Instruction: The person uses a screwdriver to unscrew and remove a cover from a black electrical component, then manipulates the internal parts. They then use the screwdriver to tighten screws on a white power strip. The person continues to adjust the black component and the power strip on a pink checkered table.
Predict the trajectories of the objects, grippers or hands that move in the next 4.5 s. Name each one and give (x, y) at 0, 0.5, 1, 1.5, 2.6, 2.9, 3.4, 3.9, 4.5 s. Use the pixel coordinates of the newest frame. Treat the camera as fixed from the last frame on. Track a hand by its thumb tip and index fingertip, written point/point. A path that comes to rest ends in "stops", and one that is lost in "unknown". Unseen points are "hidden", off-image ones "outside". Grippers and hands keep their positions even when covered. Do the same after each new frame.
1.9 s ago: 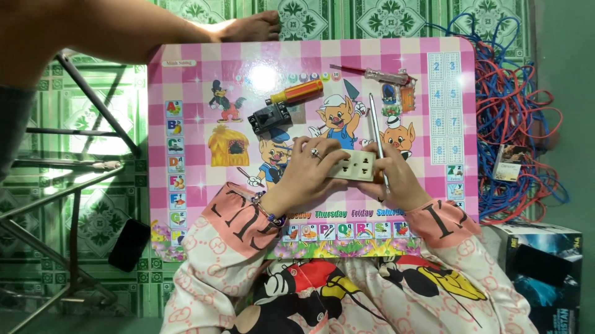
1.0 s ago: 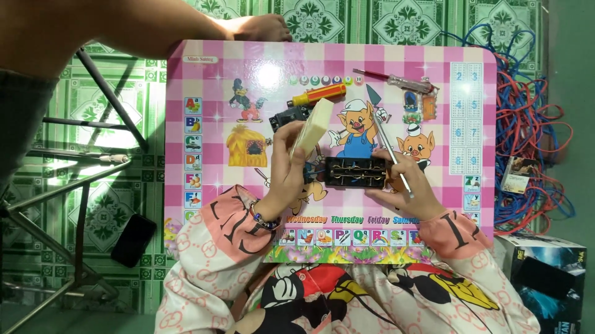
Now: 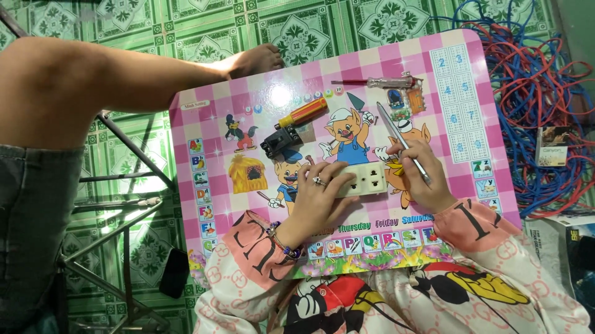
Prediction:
slim silver screwdriver: (403, 143) (401, 142) (402, 144) (405, 144) (408, 147) (412, 144) (407, 142) (401, 140) (416, 139)
left hand: (359, 197)/(355, 172) (358, 194)/(355, 169) (360, 194)/(355, 163) (361, 197)/(352, 162) (335, 148)/(334, 142) (334, 151)/(338, 148) (331, 158)/(334, 158) (334, 147)/(334, 129) (351, 145)/(352, 131)
right hand: (406, 156)/(399, 167) (405, 157)/(398, 167) (406, 157)/(397, 166) (409, 159)/(398, 162) (410, 160)/(403, 162) (415, 158)/(406, 161) (414, 156)/(405, 160) (410, 154)/(399, 157) (431, 150)/(416, 156)

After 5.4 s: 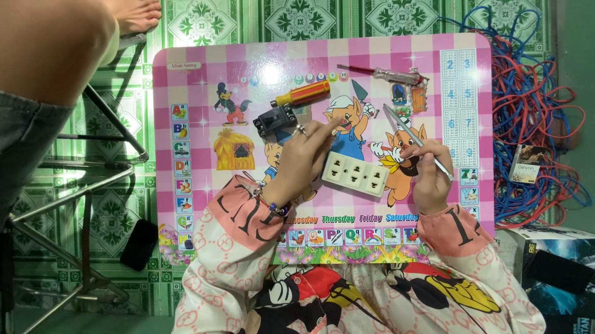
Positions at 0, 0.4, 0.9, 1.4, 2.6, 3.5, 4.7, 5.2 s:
white power strip: (355, 173) (359, 176) (360, 177) (360, 177) (352, 180) (366, 181) (357, 169) (350, 170)
slim silver screwdriver: (418, 143) (420, 144) (421, 143) (421, 142) (440, 138) (463, 139) (441, 209) (371, 161)
left hand: (331, 138)/(344, 127) (348, 171)/(350, 167) (355, 187)/(344, 177) (355, 191)/(352, 166) (362, 130)/(361, 128) (370, 187)/(370, 182) (357, 189)/(355, 158) (357, 187)/(357, 158)
right hand: (430, 153)/(413, 158) (430, 153)/(414, 158) (431, 152)/(415, 157) (431, 152)/(416, 157) (456, 147)/(439, 152) (492, 148)/(472, 147) (420, 206)/(425, 203) (364, 160)/(353, 159)

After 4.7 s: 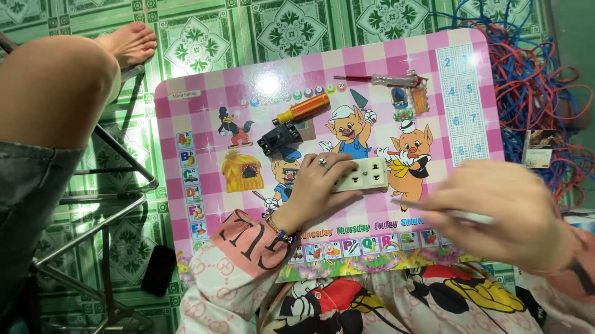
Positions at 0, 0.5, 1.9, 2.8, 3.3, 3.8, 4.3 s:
white power strip: (357, 174) (351, 176) stops
slim silver screwdriver: (444, 212) (371, 168) (359, 170) (369, 166) (357, 168) stops
left hand: (359, 195)/(354, 164) (359, 193)/(356, 164) (355, 189)/(351, 165) (348, 176)/(353, 168) (344, 176)/(353, 166) (340, 175)/(354, 166) (331, 171)/(351, 166)
right hand: (424, 211)/(428, 207) (364, 168)/(353, 167) (351, 170)/(342, 167) (348, 171)/(354, 166) (341, 170)/(349, 164) stops

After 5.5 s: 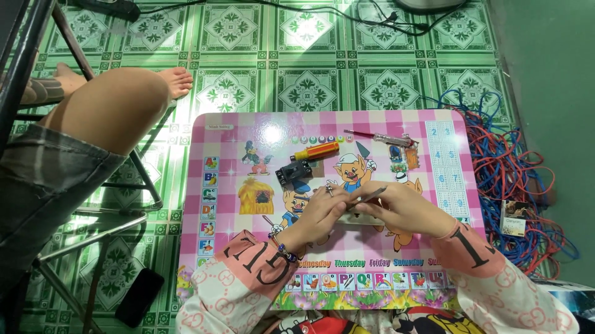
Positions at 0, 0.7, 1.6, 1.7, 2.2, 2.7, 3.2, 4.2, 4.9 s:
slim silver screwdriver: (368, 197) (371, 196) (395, 206) (394, 205) (392, 208) (391, 201) (392, 209) (401, 206) (404, 208)
left hand: (343, 202)/(355, 206) (346, 205)/(359, 209) (345, 208)/(364, 209) (344, 208)/(365, 209) (346, 209)/(365, 210) (366, 225)/(369, 207) (368, 233)/(370, 208) stops
right hand: (359, 205)/(355, 202) (358, 201)/(365, 200) (383, 202)/(385, 207) (382, 202)/(385, 205) (380, 207)/(381, 208) (376, 202)/(385, 205) (385, 211)/(381, 209) (385, 209)/(384, 209) (383, 211)/(392, 209)

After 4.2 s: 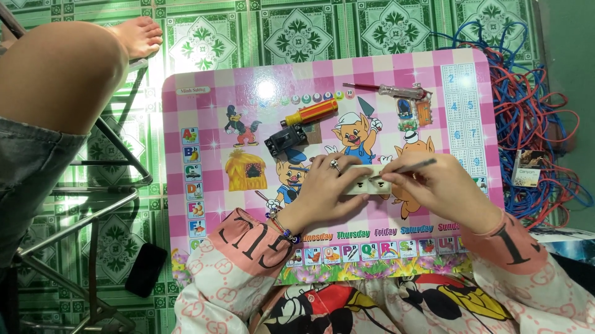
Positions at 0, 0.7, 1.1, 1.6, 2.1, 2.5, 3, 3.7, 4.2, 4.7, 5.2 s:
slim silver screwdriver: (405, 169) (409, 170) (406, 169) (408, 176) (411, 170) (408, 173) (407, 178) (411, 174) (402, 169) (435, 159) (365, 187)
left hand: (367, 196)/(370, 171) (367, 197)/(370, 171) (368, 196)/(371, 171) (368, 197)/(370, 171) (368, 197)/(371, 170) (369, 196)/(370, 170) (366, 196)/(369, 170) (366, 196)/(368, 170) (368, 196)/(371, 170) (368, 196)/(370, 168) (324, 167)/(324, 150)
right hand: (387, 174)/(387, 173) (385, 175)/(395, 172) (394, 177)/(393, 175) (389, 181)/(386, 180) (378, 176)/(380, 172) (384, 172)/(399, 176) (399, 188)/(389, 178) (394, 187)/(385, 180) (378, 176)/(386, 173) (406, 162)/(410, 165) (348, 197)/(357, 184)

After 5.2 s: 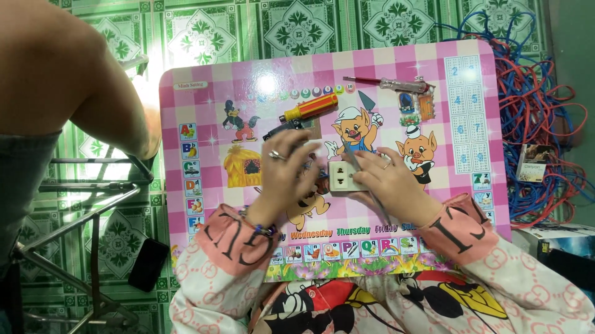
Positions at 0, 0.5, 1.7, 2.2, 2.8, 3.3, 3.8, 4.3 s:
white power strip: (357, 176) (396, 158) stops
black circuit breaker: (282, 132) (291, 149) (303, 168) (306, 172) (307, 171) (312, 171) stops
left hand: (322, 161)/(322, 143) (292, 162)/(296, 128) (311, 177)/(317, 159) (315, 180)/(319, 163) (320, 177)/(324, 161) (324, 176)/(326, 162) (323, 182)/(326, 166) (325, 180)/(327, 168)
right hand: (348, 191)/(357, 178) (340, 177)/(349, 174) (347, 168)/(353, 172) (349, 165)/(355, 170) (350, 166)/(354, 171) (347, 168)/(350, 169) (347, 166)/(348, 166) (341, 167)/(346, 165)

